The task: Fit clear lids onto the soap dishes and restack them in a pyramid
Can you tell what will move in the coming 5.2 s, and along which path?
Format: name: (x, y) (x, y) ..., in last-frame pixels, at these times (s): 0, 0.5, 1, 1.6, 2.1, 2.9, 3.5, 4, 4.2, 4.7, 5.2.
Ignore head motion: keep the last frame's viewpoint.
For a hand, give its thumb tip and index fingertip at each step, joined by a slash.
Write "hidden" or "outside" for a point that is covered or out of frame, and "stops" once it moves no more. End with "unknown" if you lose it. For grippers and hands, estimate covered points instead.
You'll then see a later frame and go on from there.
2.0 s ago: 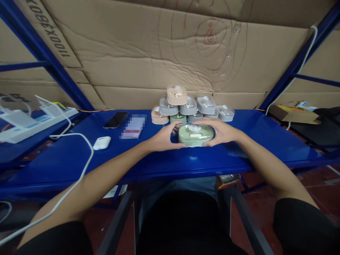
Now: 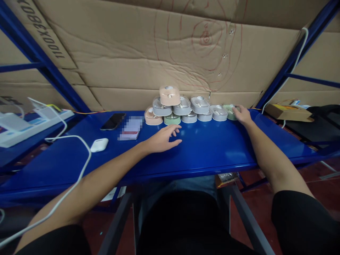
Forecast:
gray soap dish: (200, 106) (200, 106) (197, 105) (204, 99) (185, 135) (186, 137) (181, 137) (181, 137) (181, 135) (181, 131) (175, 117)
clear plastic lid: (200, 102) (200, 102) (197, 102) (206, 95) (184, 132) (185, 134) (199, 119) (202, 125) (202, 127) (202, 127) (205, 127)
left hand: (181, 141)/(182, 129) (181, 141)/(183, 130) (181, 142)/(183, 130) (181, 139)/(181, 127) (182, 143)/(178, 119) (182, 150)/(181, 122) (178, 147)/(180, 129) (178, 147)/(183, 137) (178, 144)/(182, 136) (179, 139)/(179, 136) (173, 125)/(169, 125)
right hand: (233, 108)/(234, 106) (221, 101)/(226, 96) (193, 108)/(203, 97) (210, 104)/(212, 92) (192, 143)/(181, 127) (186, 147)/(178, 128) (198, 128)/(196, 118) (204, 137)/(198, 121) (206, 138)/(198, 123) (200, 137)/(196, 123) (183, 154)/(177, 134)

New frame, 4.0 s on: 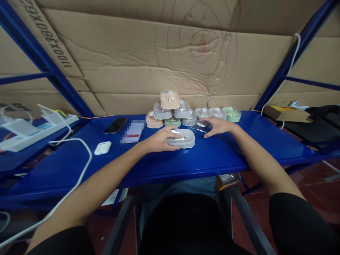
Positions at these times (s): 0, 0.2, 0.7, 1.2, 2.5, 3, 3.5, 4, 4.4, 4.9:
gray soap dish: (181, 139) (180, 137) (181, 133) (175, 120) (183, 143) (183, 147) (185, 145) (185, 141) stops
clear plastic lid: (201, 127) (202, 129) (202, 129) (205, 129) (199, 128) (199, 129) (201, 122) (186, 136) stops
cream soap dish base: (183, 147) (184, 145) (180, 147) (178, 144) (179, 156) (185, 157) (187, 154) (192, 150) hidden hidden
left hand: (179, 149)/(183, 139) (179, 146)/(182, 138) (180, 141)/(179, 139) (173, 128)/(169, 128) (181, 149)/(177, 147) (177, 162)/(184, 139) (180, 158)/(189, 145) (185, 153)/(179, 122) (184, 153)/(181, 127) (184, 152)/(181, 130)
right hand: (204, 139)/(198, 123) (206, 140)/(198, 126) (200, 140)/(196, 125) (184, 156)/(177, 136) (199, 138)/(197, 125) (199, 138)/(197, 124) (197, 131)/(198, 120) (184, 146)/(182, 129) (182, 148)/(179, 130) (182, 148)/(178, 130)

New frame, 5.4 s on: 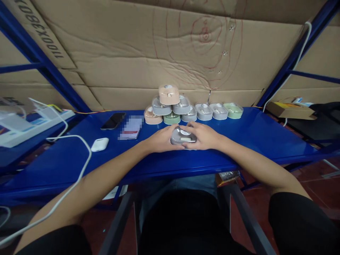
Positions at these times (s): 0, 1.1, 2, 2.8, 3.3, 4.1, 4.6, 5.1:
gray soap dish: (184, 137) (185, 139) (185, 136) (213, 94) (229, 102) stops
clear plastic lid: (184, 134) (185, 135) (185, 132) (214, 90) (229, 98) stops
gray soap dish: (204, 113) (204, 113) (204, 113) (204, 113) (204, 113) (204, 113) (207, 122) (209, 129)
clear plastic lid: (204, 108) (204, 108) (204, 108) (204, 108) (204, 108) (204, 108) (206, 118) (208, 125)
left hand: (184, 149)/(181, 127) (182, 153)/(182, 126) (182, 148)/(181, 125) (175, 129)/(170, 110) (176, 132)/(175, 116) (177, 133)/(177, 120) (178, 133)/(178, 123) (179, 136)/(179, 123)
right hand: (183, 146)/(178, 128) (185, 146)/(179, 128) (190, 149)/(179, 125) (209, 103)/(218, 86) (223, 103)/(238, 96) (203, 109)/(208, 98) (199, 114)/(203, 111) (201, 131)/(204, 120)

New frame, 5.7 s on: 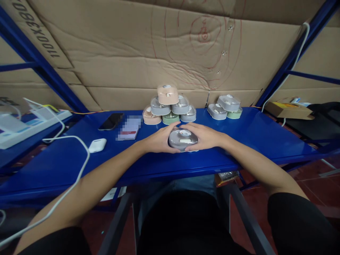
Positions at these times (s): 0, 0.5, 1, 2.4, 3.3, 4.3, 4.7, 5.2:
gray soap dish: (183, 141) (184, 138) (176, 122) (186, 137) stops
clear plastic lid: (183, 137) (202, 112) (202, 115) (201, 117) (185, 132) stops
cream soap dish base: hidden (184, 144) (184, 144) (184, 144) (191, 147) hidden hidden hidden
left hand: (180, 152)/(182, 123) (179, 147)/(184, 139) (173, 129)/(172, 127) (185, 150)/(180, 140) (185, 151)/(180, 121) stops
right hand: (184, 152)/(176, 128) (197, 121)/(199, 107) (197, 124)/(199, 111) (194, 127)/(196, 112) (187, 146)/(181, 124) (185, 149)/(179, 126) stops

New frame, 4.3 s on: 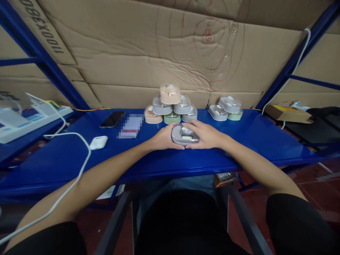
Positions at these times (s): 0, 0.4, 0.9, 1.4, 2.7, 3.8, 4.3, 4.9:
gray soap dish: (185, 137) (186, 137) (186, 136) (187, 136) (188, 135) (207, 119) (206, 116) (203, 113)
clear plastic lid: (185, 132) (186, 132) (186, 132) (187, 131) (188, 131) (207, 115) (206, 111) (203, 109)
left hand: (184, 149)/(182, 124) (184, 148)/(182, 125) (184, 149)/(182, 123) (184, 149)/(183, 123) (183, 145)/(181, 123) (181, 142)/(182, 126) stops

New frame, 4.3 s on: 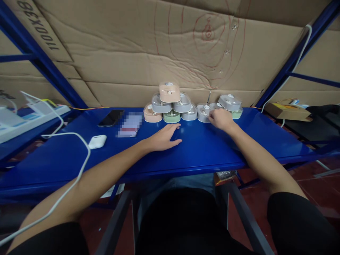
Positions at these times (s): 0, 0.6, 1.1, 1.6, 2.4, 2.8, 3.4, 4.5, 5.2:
peach soap dish: (169, 94) (169, 94) (169, 94) (166, 92) (181, 127) (182, 132) (184, 134) stops
clear plastic lid: (169, 87) (169, 87) (169, 87) (166, 86) (180, 121) (182, 128) (196, 108) (195, 111) (195, 111)
left hand: (181, 140)/(182, 126) (182, 140)/(182, 127) (182, 141)/(183, 132) (182, 141)/(183, 134) (171, 120)/(170, 110) (183, 145)/(178, 119) (183, 145)/(184, 131) (183, 143)/(185, 135) (183, 143)/(186, 135)
right hand: (210, 117)/(211, 118) (203, 119)/(204, 117) (178, 108)/(186, 97) (162, 93)/(171, 87) (185, 136)/(180, 115) (183, 142)/(177, 122) (194, 119)/(193, 102) (192, 121)/(191, 105) (192, 122)/(191, 105)

